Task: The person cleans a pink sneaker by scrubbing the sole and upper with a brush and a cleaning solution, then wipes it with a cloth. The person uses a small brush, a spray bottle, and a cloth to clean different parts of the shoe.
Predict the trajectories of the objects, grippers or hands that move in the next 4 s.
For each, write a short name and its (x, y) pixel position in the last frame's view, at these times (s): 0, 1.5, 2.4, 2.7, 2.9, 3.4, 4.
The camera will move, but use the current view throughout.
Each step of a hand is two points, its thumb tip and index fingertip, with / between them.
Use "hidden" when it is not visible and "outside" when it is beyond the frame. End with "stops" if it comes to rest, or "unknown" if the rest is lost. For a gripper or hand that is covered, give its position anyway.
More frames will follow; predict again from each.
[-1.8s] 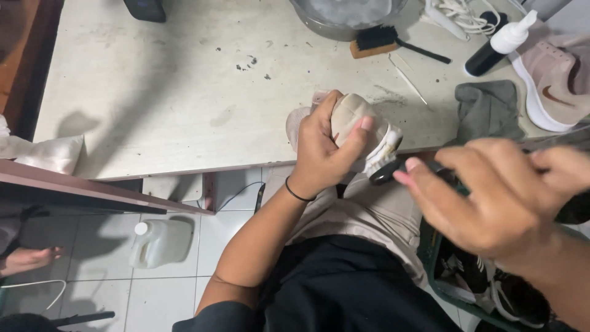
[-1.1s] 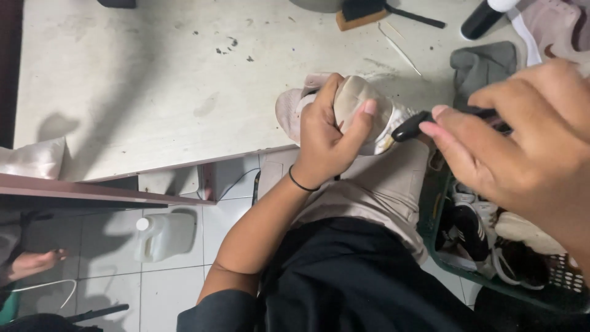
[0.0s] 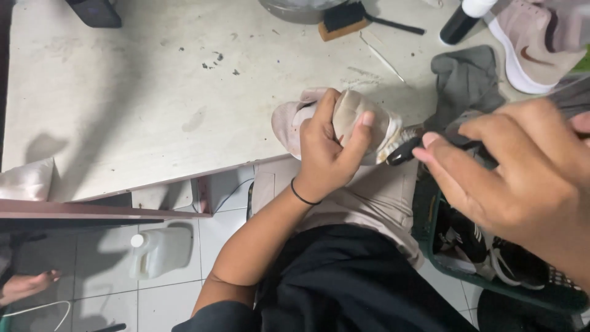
pink sneaker: (339, 124) (358, 114) (360, 116) (360, 129) (341, 136) (308, 155) (283, 153)
small black brush with white bristles: (424, 145) (417, 152) (436, 132) (437, 153) (461, 156) (362, 202) (422, 50)
left hand: (370, 110)/(342, 127) (354, 100)/(345, 114) (386, 106)/(368, 121) (382, 127)/(355, 143) (353, 162)/(331, 156) (298, 191)/(289, 175) (259, 197)/(256, 174)
right hand: (433, 132)/(449, 115) (429, 147)/(438, 132) (445, 136)/(454, 133) (454, 150)/(466, 136) (466, 158)/(478, 132) (350, 193)/(370, 187) (409, 54)/(420, 49)

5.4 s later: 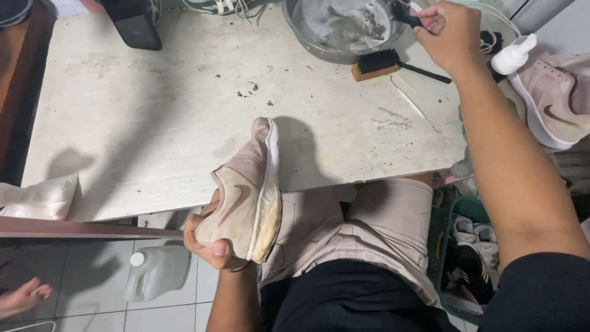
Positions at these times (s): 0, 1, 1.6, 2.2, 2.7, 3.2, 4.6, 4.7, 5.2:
pink sneaker: (247, 194) (307, 172) (330, 188) (338, 175) (358, 169) (376, 178) (301, 188) (280, 197) (254, 184)
small black brush with white bristles: (411, 19) (418, 48) stops
gray cloth: hidden (508, 151) (375, 182) (407, 203) (440, 198) (480, 210) (362, 228) (343, 241) outside
left hand: (219, 239)/(213, 232) (301, 210)/(290, 192) (347, 255)/(336, 241) (351, 229)/(341, 224) (399, 203)/(378, 207) (407, 191)/(389, 204) (283, 215)/(283, 215) (248, 220)/(257, 218) (227, 198)/(246, 190)
right hand: (413, 28)/(415, 18) (514, 148)/(522, 159) (386, 175)/(359, 180) (433, 230)/(408, 213) (429, 220)/(429, 179) (480, 252)/(482, 223) (325, 152)/(304, 121) (315, 149)/(298, 128) (327, 242)/(262, 198)

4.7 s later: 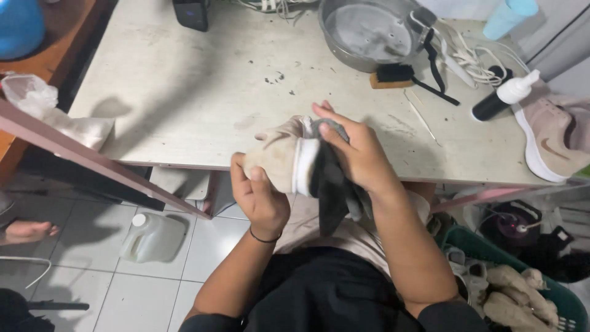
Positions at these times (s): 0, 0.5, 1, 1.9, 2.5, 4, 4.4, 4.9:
pink sneaker: (288, 157) (268, 140) (290, 153) (290, 151) (291, 151) (260, 157) stops
gray cloth: (334, 177) (294, 152) (328, 142) (328, 152) (326, 153) (297, 157) (305, 158) (315, 158)
left hand: (257, 167)/(264, 173) (244, 144)/(259, 145) (269, 156)/(276, 167) (273, 151)/(278, 168) (271, 152)/(276, 169) (210, 169)/(212, 170) (219, 166)/(220, 169) (214, 167)/(217, 168)
right hand: (325, 122)/(314, 106) (321, 181)/(276, 135) (324, 149)/(300, 129) (327, 181)/(303, 159) (325, 182)/(299, 167) (283, 163)/(282, 157) (289, 153)/(288, 152) (295, 161)/(296, 162)

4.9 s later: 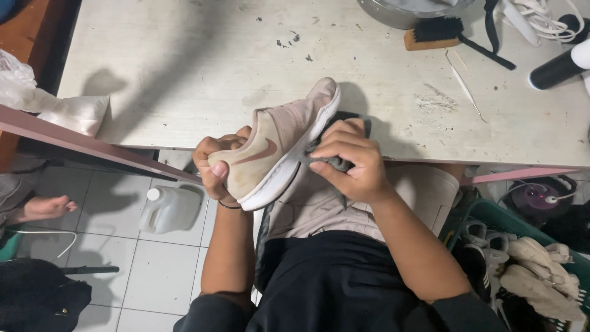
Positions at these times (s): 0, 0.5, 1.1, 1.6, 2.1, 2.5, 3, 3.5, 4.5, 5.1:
pink sneaker: (277, 148) (337, 146) (349, 121) (362, 104) (352, 84) (331, 45) outside (310, 22) (219, 68) (228, 68)
gray cloth: (337, 152) (367, 125) (422, 157) (412, 121) (401, 77) (384, 26) (340, 91) (398, 30) (521, 123) (496, 102)
left hand: (221, 165)/(225, 164) (332, 164)/(307, 165) (365, 115)/(355, 136) (375, 90)/(366, 113) (343, 78)/(347, 88) (309, 37)/(315, 49) outside (304, 12)/(305, 15) (153, 45)/(156, 48) (143, 61)/(181, 59)
right hand: (314, 156)/(315, 156) (384, 127)/(380, 124) (386, 199)/(394, 188) (408, 119)/(425, 60) (372, 130)/(405, 81) (341, 98)/(362, 64) (352, 108)/(343, 98) (330, 67)/(343, 35) (548, 124)/(560, 118) (514, 113)/(514, 108)

